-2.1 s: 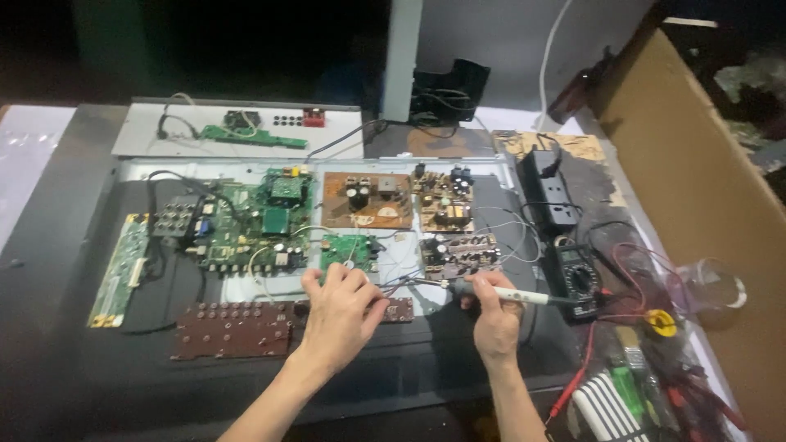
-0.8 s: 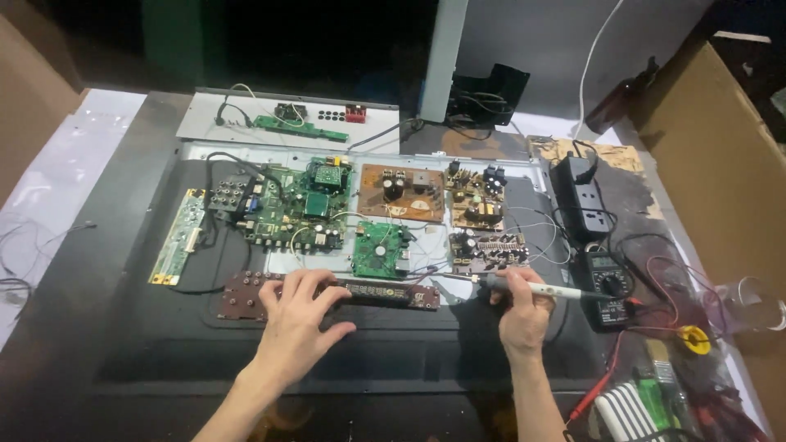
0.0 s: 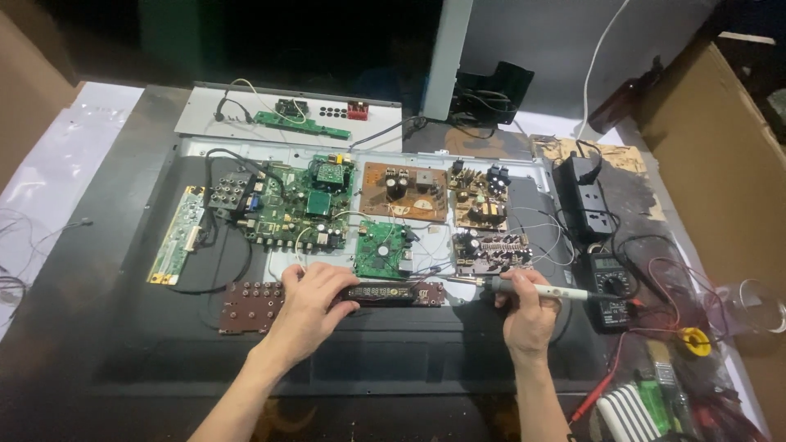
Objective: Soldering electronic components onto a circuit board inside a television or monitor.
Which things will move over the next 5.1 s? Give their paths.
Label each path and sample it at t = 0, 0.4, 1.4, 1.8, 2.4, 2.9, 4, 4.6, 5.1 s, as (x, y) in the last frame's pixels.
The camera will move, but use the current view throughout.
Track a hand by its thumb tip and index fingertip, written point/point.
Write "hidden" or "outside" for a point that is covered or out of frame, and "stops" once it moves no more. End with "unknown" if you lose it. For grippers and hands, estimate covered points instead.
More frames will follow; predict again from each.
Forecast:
thin gray wire: hidden hidden hidden hidden hidden hidden (353, 230) (299, 238) (294, 262)
left hand: (355, 305)/(360, 283) (387, 309)/(379, 278) (411, 279)/(407, 277) (412, 280)/(407, 278) (412, 280)/(408, 278) (406, 284)/(403, 277) (346, 233)/(349, 222) (292, 228)/(296, 227) (285, 256)/(288, 256)
right hand: (517, 272)/(501, 280) (513, 270)/(496, 277) (509, 269)/(493, 278) (502, 271)/(490, 279) (506, 272)/(491, 281) (511, 272)/(495, 279) (507, 279)/(495, 280) (501, 279)/(489, 278) (511, 280)/(497, 284)

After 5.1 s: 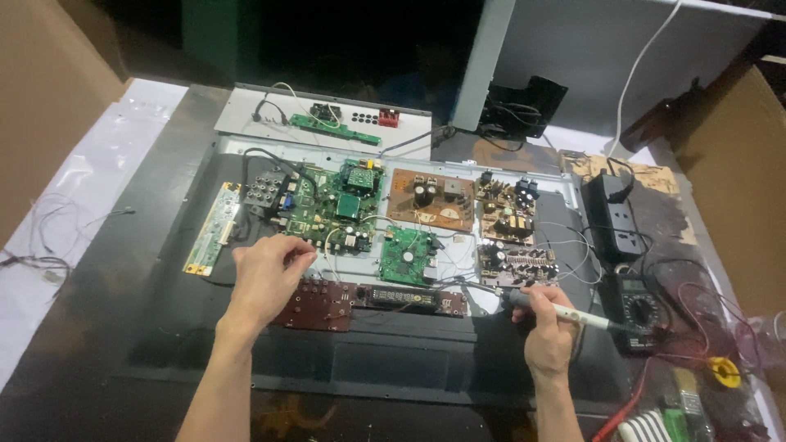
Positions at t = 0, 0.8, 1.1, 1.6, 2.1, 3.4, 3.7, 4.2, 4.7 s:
soldering iron with white handle: (555, 309) (436, 266) (429, 270) (424, 275) stops
thin gray wire: (322, 263) (334, 265) (333, 271) stops
left hand: (314, 256)/(317, 256) (328, 255)/(324, 260) stops
right hand: (537, 295)/(521, 297) (409, 255)/(406, 254) (395, 263)/(393, 262) (389, 270)/(386, 271) (391, 273)/(386, 272) (391, 272)/(386, 272) (388, 274)/(385, 274) (386, 273)/(382, 273) (393, 272)/(390, 272)

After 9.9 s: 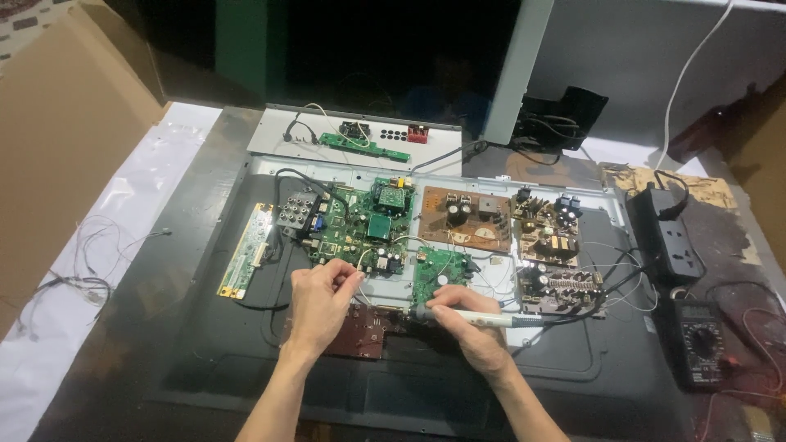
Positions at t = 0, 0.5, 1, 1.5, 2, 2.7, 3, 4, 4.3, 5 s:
left hand: (362, 275)/(359, 282) (362, 275)/(358, 281) (363, 276)/(360, 282) (363, 275)/(360, 281) (362, 274)/(360, 282) (364, 275)/(360, 283) (363, 276)/(359, 279) (366, 290)/(364, 301) stops

